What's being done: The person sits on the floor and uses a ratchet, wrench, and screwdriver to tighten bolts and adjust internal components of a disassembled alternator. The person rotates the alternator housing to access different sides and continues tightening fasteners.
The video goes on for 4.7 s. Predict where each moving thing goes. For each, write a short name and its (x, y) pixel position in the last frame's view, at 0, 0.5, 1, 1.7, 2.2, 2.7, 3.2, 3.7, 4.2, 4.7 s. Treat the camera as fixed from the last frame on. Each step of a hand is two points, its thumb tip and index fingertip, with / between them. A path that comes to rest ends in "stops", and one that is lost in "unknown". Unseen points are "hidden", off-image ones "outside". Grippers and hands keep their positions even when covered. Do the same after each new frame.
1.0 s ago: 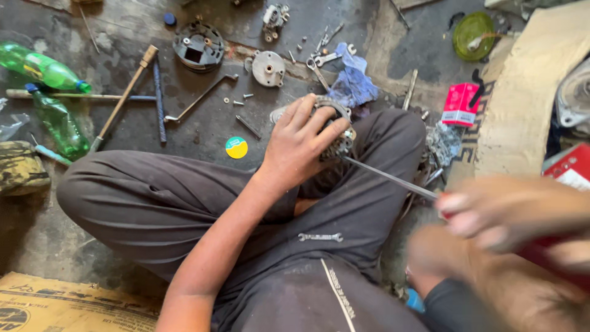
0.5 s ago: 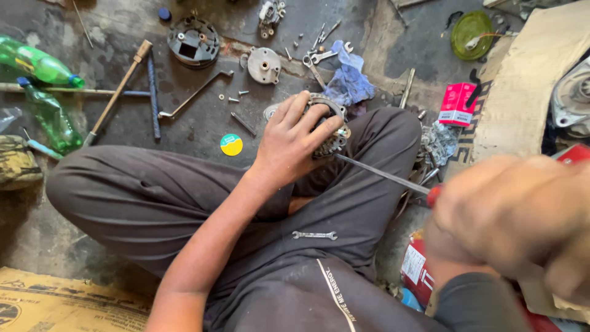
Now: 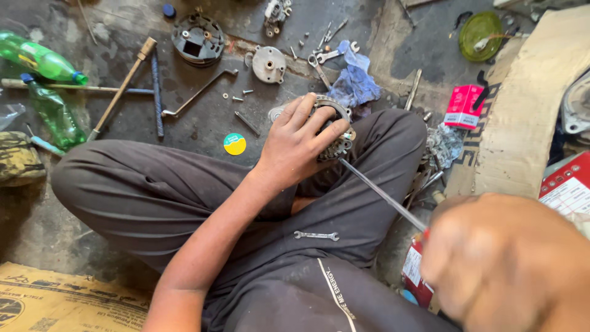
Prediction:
long red-handled screwdriver: (426, 231) (429, 219) (437, 213) (435, 211) (437, 225) (448, 197) (425, 202) (432, 238) (419, 230) (425, 211)
right hand: (520, 329)/(519, 300) (530, 321)/(520, 292) (516, 309)/(508, 280) (552, 312)/(544, 277) (488, 274)/(508, 279) (480, 245)/(510, 258) (506, 288)/(516, 277) outside/(517, 310) outside/(523, 312) outside/(526, 306)

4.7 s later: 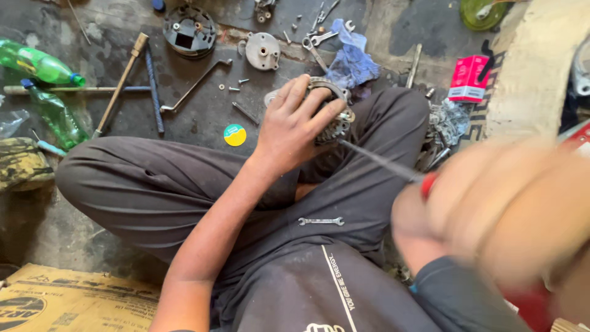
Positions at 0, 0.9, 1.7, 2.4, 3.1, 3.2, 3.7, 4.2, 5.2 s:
long red-handled screwdriver: (423, 181) (437, 169) (421, 161) (418, 185) (423, 178) (431, 184) (423, 205) (426, 176) (427, 181)
right hand: (569, 312)/(533, 271) (554, 282)/(509, 249) (569, 228)/(512, 207) (580, 315)/(516, 271) outside/(514, 215) outside/(518, 265) outside/(526, 279) outside/(529, 202) (497, 312)/(488, 273)

